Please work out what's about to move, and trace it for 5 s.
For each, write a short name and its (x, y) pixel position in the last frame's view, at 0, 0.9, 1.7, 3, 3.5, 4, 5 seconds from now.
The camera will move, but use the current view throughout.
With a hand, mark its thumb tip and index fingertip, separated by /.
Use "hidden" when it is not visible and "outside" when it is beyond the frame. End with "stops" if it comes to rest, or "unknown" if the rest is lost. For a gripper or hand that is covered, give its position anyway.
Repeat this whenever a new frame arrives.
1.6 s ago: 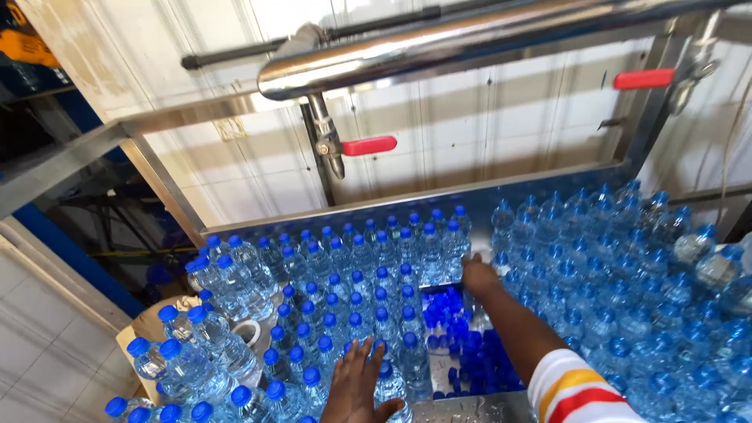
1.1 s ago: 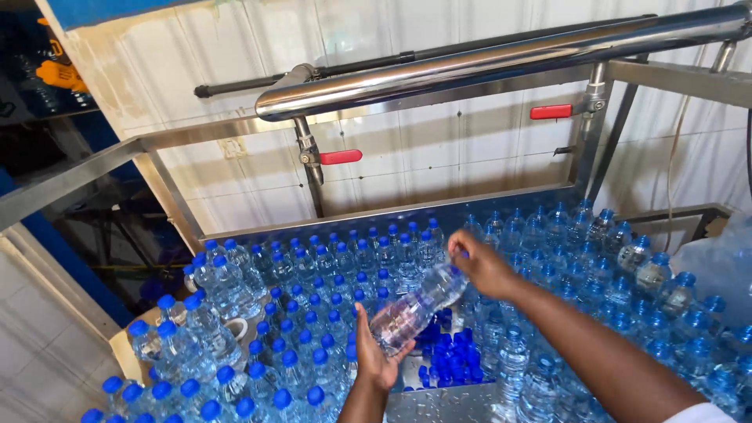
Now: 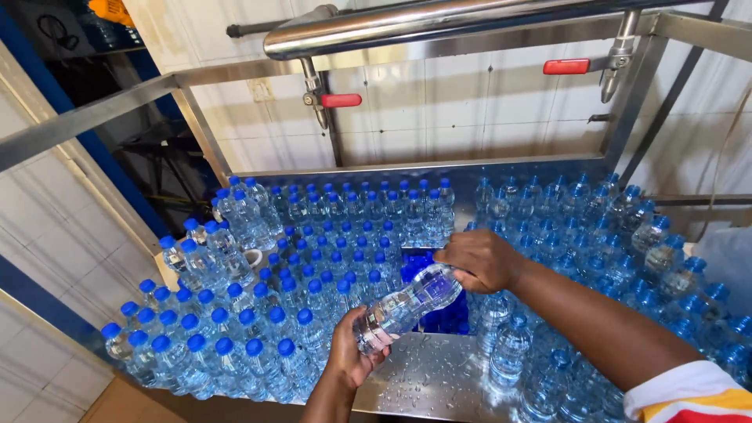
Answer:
clear water bottle with blue cap: (405, 308) (420, 328) (369, 354) hidden hidden hidden (336, 345)
clear water bottle with blue cap: hidden hidden hidden (474, 310) (464, 320) (401, 318) (339, 348)
left hand: (365, 309)/(374, 314) (370, 330)/(382, 334) (374, 396)/(348, 377) (362, 319)/(359, 281) (382, 304)/(378, 278) (355, 308)/(355, 307) (282, 344)/(293, 339)
right hand: (452, 270)/(435, 260) (461, 271)/(451, 278) (369, 314)/(370, 316) (467, 275)/(464, 282) (472, 292)/(464, 289) (445, 286)/(433, 296) (386, 301)/(392, 318)

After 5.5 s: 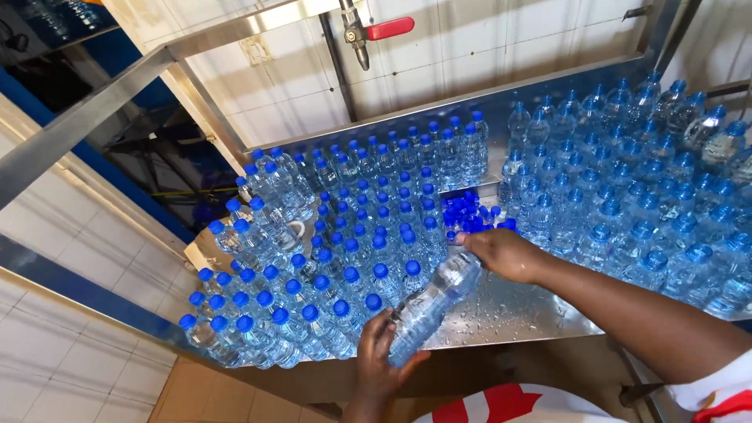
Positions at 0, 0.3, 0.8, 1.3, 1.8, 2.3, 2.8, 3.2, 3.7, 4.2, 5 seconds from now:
clear water bottle with blue cap: (432, 303) (432, 342) (421, 324) hidden hidden hidden hidden hidden hidden hidden (427, 312)
clear water bottle with blue cap: hidden hidden hidden hidden hidden hidden hidden hidden (591, 269) (547, 268) (454, 243)
left hand: (427, 352)/(391, 326) (420, 342)/(393, 302) (420, 346)/(406, 292) (445, 281)/(430, 250) (443, 261)/(439, 248) (460, 275)/(436, 235) (459, 272)/(435, 236) (455, 278)/(434, 239) (468, 289)/(458, 237) (451, 270)/(434, 237) (400, 232)/(400, 228)
right hand: (460, 237)/(488, 265) (412, 331)/(409, 314) (432, 353)/(441, 318) (465, 265)/(458, 260) (447, 238)/(444, 202) (454, 226)/(451, 226) (462, 258)/(459, 252) (469, 222)/(477, 219) (604, 232)/(603, 231) (556, 240)/(565, 247) (525, 209)/(507, 210)

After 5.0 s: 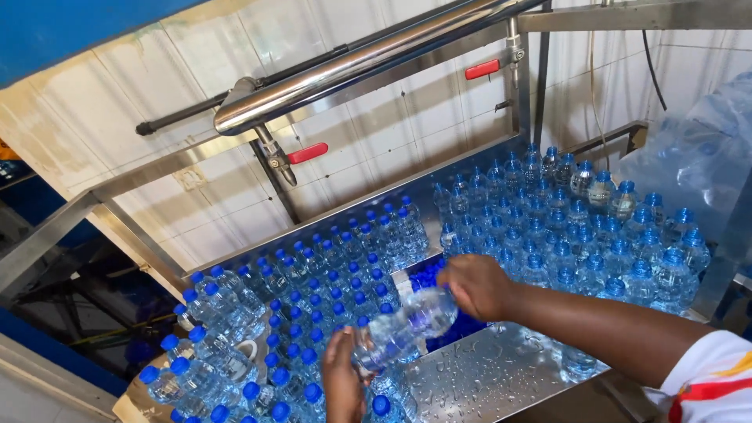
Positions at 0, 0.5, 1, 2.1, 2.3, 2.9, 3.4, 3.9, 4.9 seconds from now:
clear water bottle with blue cap: (403, 329) (379, 287) (426, 203) stops
clear water bottle with blue cap: hidden hidden hidden hidden hidden (485, 299) (485, 304) (391, 283) (380, 285)
left hand: (347, 331)/(349, 325) (344, 312)/(335, 305) (423, 337)/(387, 297) (419, 362)/(380, 328) (425, 371)/(388, 328) (431, 376)/(395, 323) (418, 355)/(381, 314) (339, 300)/(353, 298) (324, 307)/(334, 303)
right hand: (453, 283)/(440, 287) (415, 221)/(441, 243) (414, 183)/(419, 176) (415, 328)/(415, 327) (420, 299)/(420, 310) (480, 272)/(479, 259) (485, 287)/(482, 263) (428, 222)/(412, 232) (419, 225)/(406, 228)

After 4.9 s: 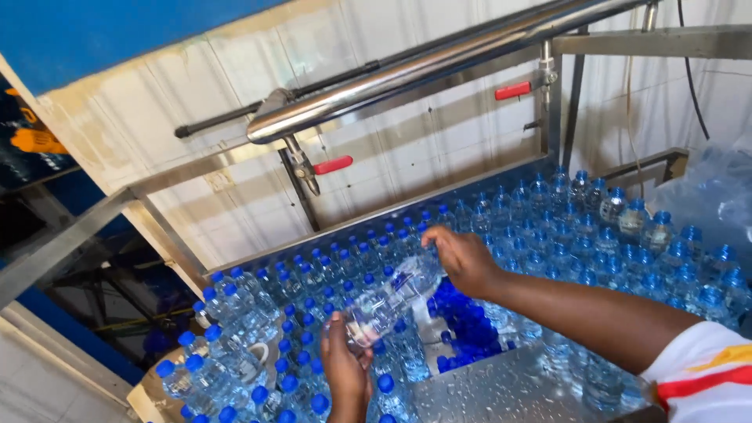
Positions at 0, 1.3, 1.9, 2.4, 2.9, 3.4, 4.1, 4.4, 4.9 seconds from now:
clear water bottle with blue cap: (394, 300) (452, 247) stops
clear water bottle with blue cap: hidden hidden hidden hidden (487, 299) (444, 287) (408, 320) (420, 331) (402, 315)
left hand: (336, 317)/(346, 313) (439, 363)/(405, 333) (431, 377)/(403, 345) (444, 385)/(412, 343) (437, 382)/(409, 345) (364, 311)/(372, 305) (376, 350)/(362, 339) (368, 337)/(383, 344) (350, 329)/(354, 330)
right hand: (436, 242)/(423, 244) (433, 231)/(448, 216) (429, 333)/(426, 326) (475, 324)/(479, 323) (484, 278)/(483, 273) (463, 268)/(458, 256) (444, 259)/(426, 269) (464, 285)/(439, 273) (446, 267)/(432, 265)

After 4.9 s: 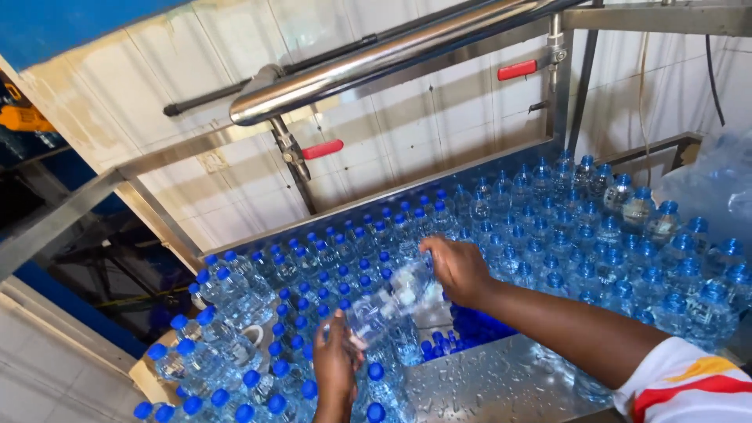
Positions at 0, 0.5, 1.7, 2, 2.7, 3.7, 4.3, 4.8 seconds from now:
clear water bottle with blue cap: (385, 302) (409, 264) stops
clear water bottle with blue cap: hidden hidden hidden hidden hidden (415, 250) (365, 315) (355, 285)
left hand: (336, 313)/(342, 313) (410, 319)/(362, 286) (384, 363)/(382, 338) (387, 369)/(384, 344) (390, 385)/(380, 352) (334, 299)/(345, 299) (339, 311)/(356, 318) (330, 306)/(346, 309)
right hand: (434, 253)/(421, 250) (416, 280)/(397, 255) (407, 286)/(429, 278) (409, 308)/(411, 304) (422, 326)/(415, 318) (447, 241)/(452, 246) (447, 301)/(448, 291) (446, 263)/(445, 280)

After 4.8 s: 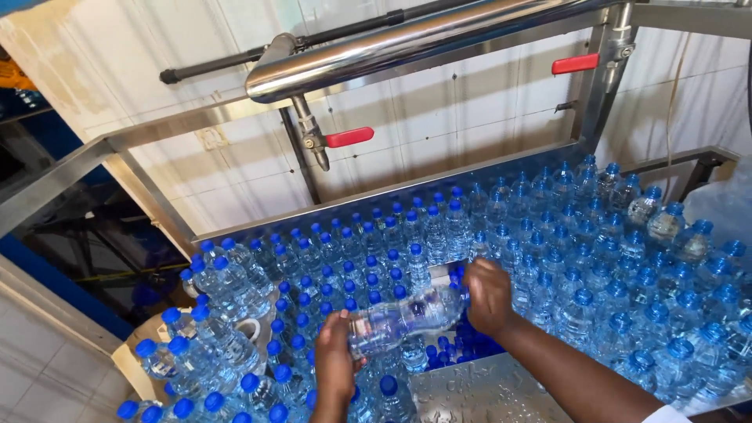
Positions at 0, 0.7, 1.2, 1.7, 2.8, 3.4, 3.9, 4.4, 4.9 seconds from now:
clear water bottle with blue cap: (405, 320) (454, 268) (434, 262) (439, 256) stops
clear water bottle with blue cap: hidden hidden hidden hidden (411, 293) (400, 301) (407, 299) (418, 294) (456, 273)
left hand: (341, 313)/(357, 317) (419, 339)/(378, 310) (398, 349)/(369, 330) (404, 333)/(381, 316) (346, 289)/(380, 297) (349, 300)/(361, 305) (353, 299)/(359, 298) (381, 318)/(373, 303) (425, 346)/(391, 306)
right hand: (475, 278)/(469, 294) (434, 287)/(449, 282) (425, 287)/(441, 264) (451, 268)/(452, 267) (463, 248)/(448, 244) (460, 258)/(442, 248) (456, 250)/(451, 270) (448, 242)/(468, 269) (435, 296)/(451, 284)

